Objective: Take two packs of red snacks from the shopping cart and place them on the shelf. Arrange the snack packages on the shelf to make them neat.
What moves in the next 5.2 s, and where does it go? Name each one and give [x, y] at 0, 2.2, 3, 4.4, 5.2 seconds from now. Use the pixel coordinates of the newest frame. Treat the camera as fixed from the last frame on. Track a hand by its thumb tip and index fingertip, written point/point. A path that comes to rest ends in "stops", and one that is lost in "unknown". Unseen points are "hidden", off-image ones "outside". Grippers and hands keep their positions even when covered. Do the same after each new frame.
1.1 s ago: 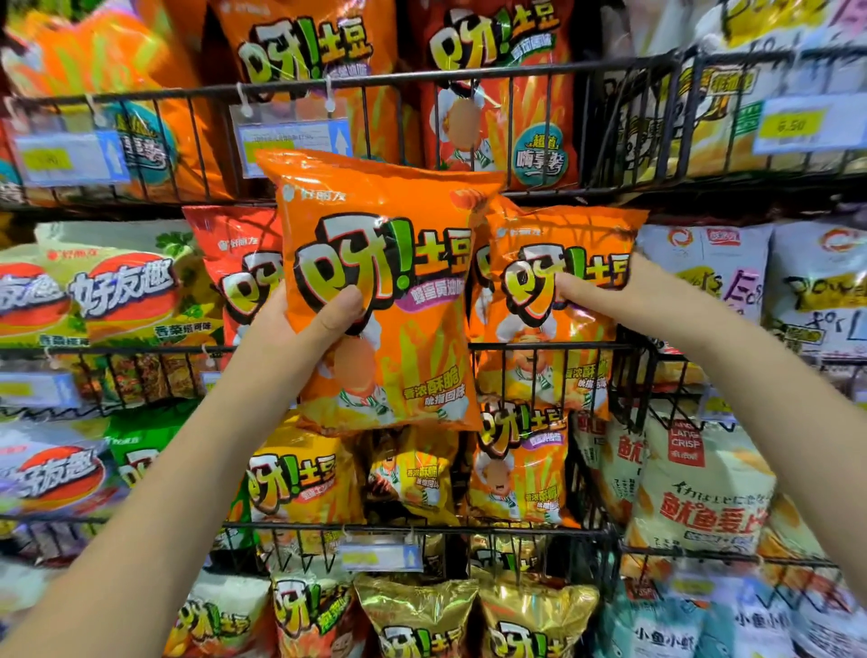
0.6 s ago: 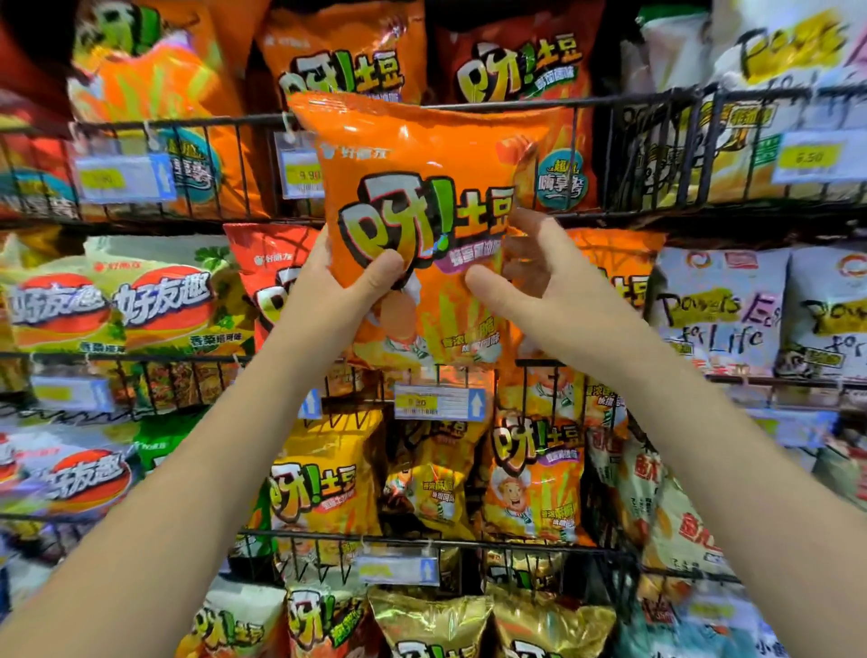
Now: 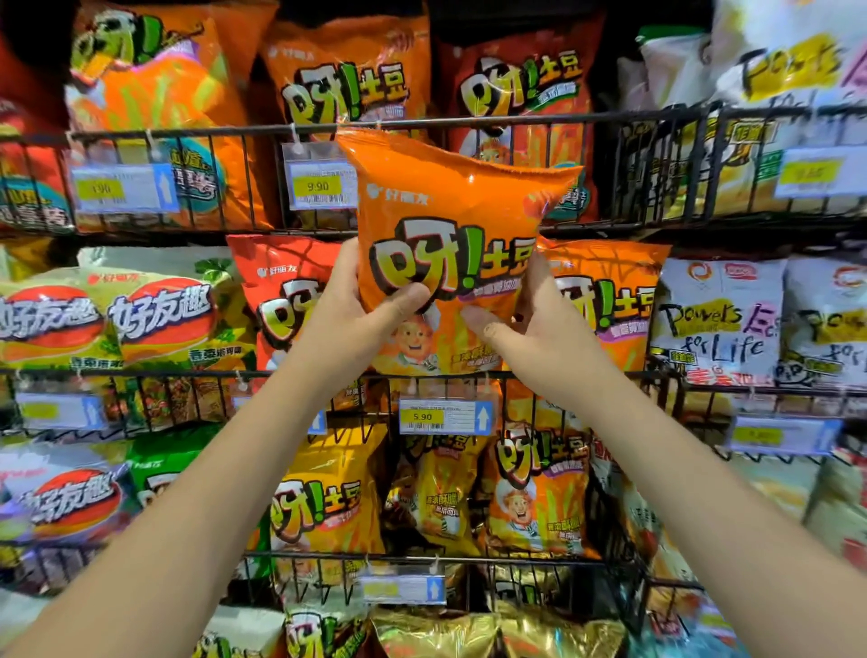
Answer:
left hand: [423, 287]/[400, 239] outside unknown
right hand: [466, 309]/[496, 254] outside unknown

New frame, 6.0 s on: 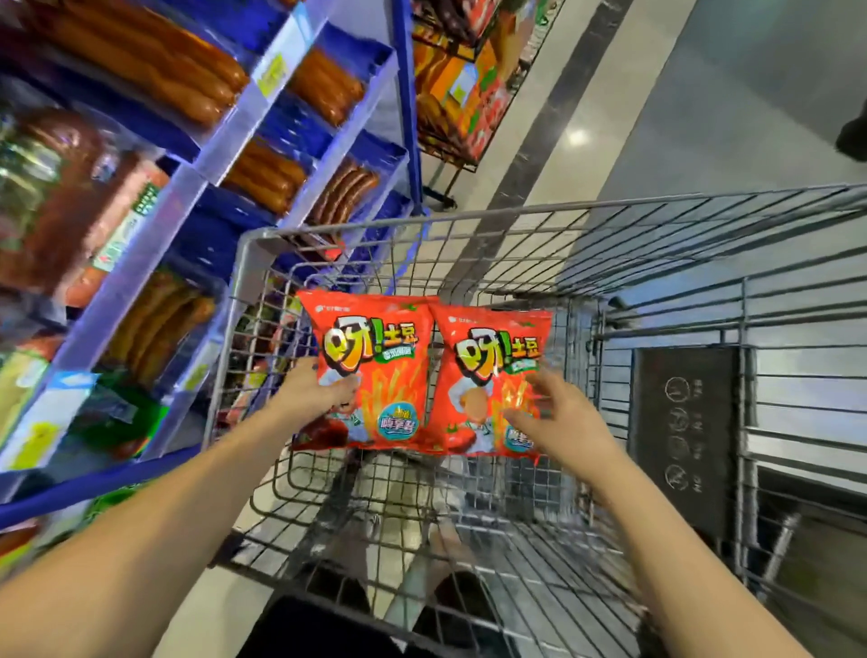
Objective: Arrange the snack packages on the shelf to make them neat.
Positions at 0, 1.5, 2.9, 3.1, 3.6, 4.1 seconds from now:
large red potato snack bag: [368, 370] [369, 387] [84, 483] outside hidden hidden
large red potato snack bag: [488, 381] [493, 391] [612, 360] [517, 391] outside hidden
left hand: [370, 381]/[343, 377] [378, 380]/[358, 361] outside unknown
right hand: [505, 413]/[523, 377] [496, 397]/[501, 396] outside/[749, 434] unknown

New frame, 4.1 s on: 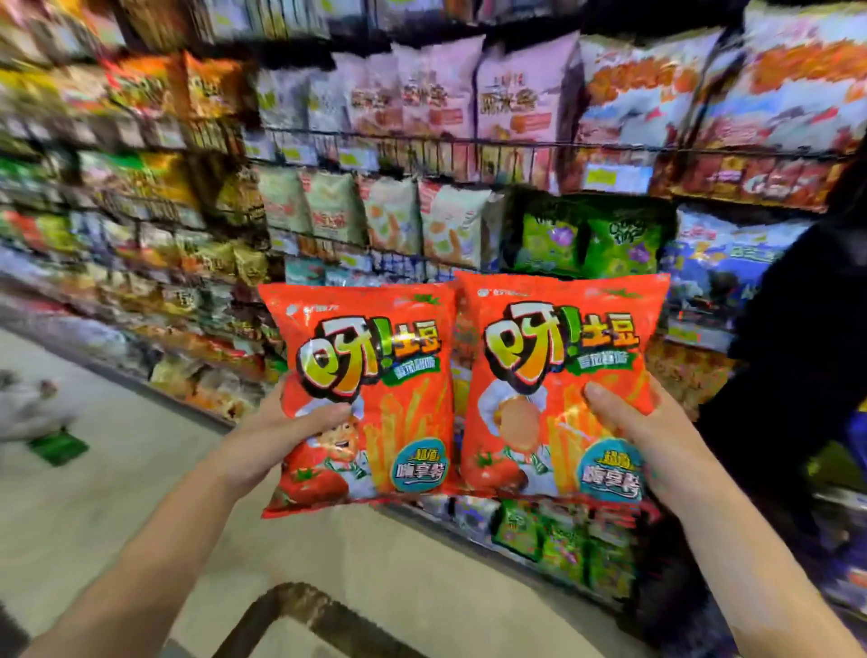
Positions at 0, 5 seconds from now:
large red potato snack bag: [366, 393] outside
large red potato snack bag: [558, 388] outside
left hand: [354, 413]/[344, 376] outside
right hand: [592, 402]/[588, 369] outside

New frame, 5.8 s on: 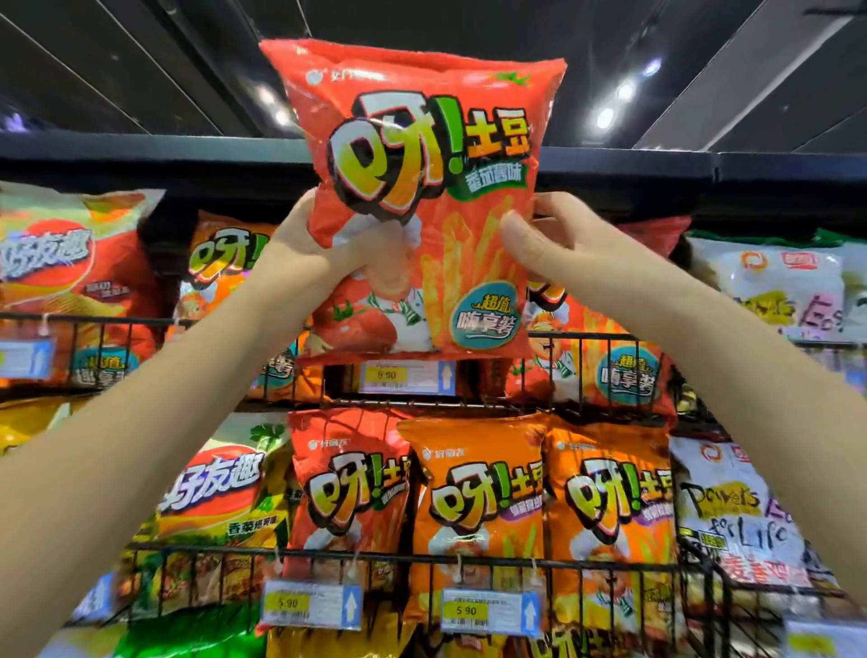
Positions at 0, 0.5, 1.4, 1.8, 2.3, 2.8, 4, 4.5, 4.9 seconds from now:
large red potato snack bag: [417, 206] [415, 200] [414, 307] [416, 306] [404, 303] [404, 303] [421, 305] [425, 299] [425, 299]
left hand: [395, 234]/[374, 214] [387, 235]/[363, 208] [382, 264]/[345, 279] [384, 281]/[347, 234] [563, 304]/[547, 262] [567, 272]/[508, 261] [385, 291]/[360, 256] [361, 346]/[335, 299] [334, 509]/[296, 441]
right hand: [495, 221]/[498, 221] [455, 245]/[487, 193] [448, 279]/[481, 300] [456, 299]/[488, 298] [629, 275]/[648, 262] [633, 261]/[653, 271] [459, 292]/[490, 283] [468, 320]/[486, 286] [366, 482]/[385, 445]

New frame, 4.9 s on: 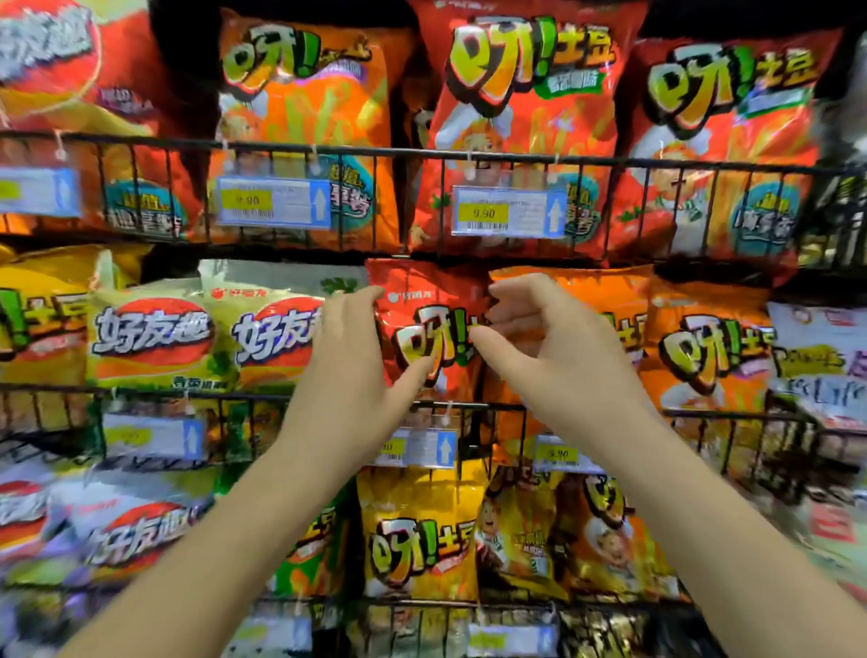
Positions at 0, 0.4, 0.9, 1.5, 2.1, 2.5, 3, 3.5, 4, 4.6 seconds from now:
left hand: [432, 357]/[380, 289] [450, 357]/[380, 287] [574, 356]/[525, 312] [547, 339]/[517, 329] [425, 356]/[370, 300] [388, 353]/[360, 304] [379, 347]/[369, 307] [381, 361]/[363, 315] [390, 347]/[382, 321] [374, 347]/[356, 321]
right hand: [476, 325]/[490, 289] [488, 356]/[498, 316] [626, 348]/[652, 302] [590, 363]/[635, 325] [440, 366]/[484, 320] [412, 345]/[481, 319] [421, 339]/[480, 305] [416, 353]/[475, 315] [424, 344]/[471, 314] [418, 345]/[473, 327]

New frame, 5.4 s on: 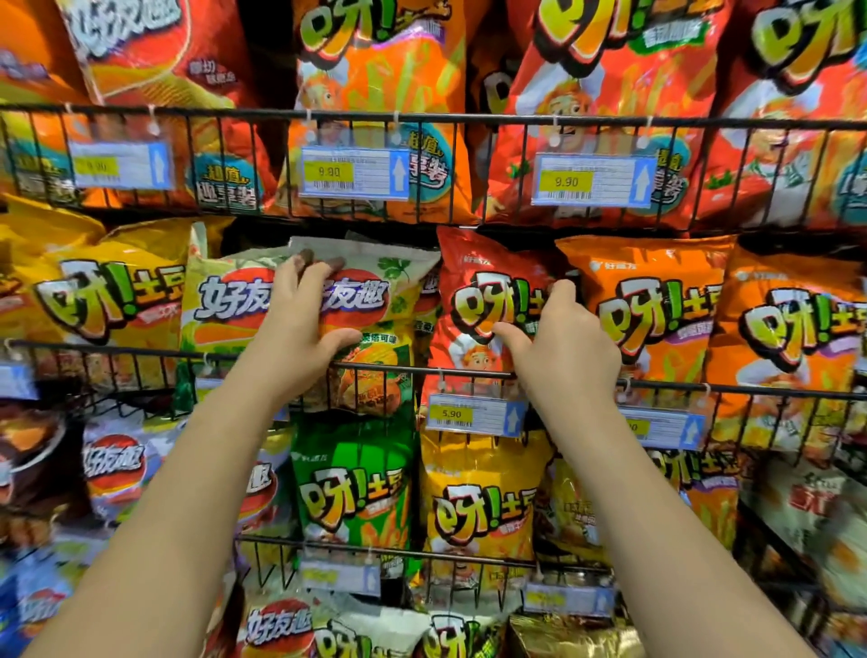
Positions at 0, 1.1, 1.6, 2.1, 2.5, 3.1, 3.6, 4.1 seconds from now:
left hand: [360, 329]/[335, 263] [403, 327]/[344, 275] [496, 321]/[446, 293] [491, 279]/[444, 298] [492, 300]/[441, 305] [522, 407]/[511, 360] [624, 582]/[606, 530] [569, 519]/[547, 502]
right hand: [500, 315]/[554, 305] [499, 330]/[503, 295] [498, 330]/[550, 303] [488, 323]/[546, 274] [485, 330]/[552, 288] [541, 414]/[561, 363] [654, 584]/[660, 534] [605, 534]/[635, 545]

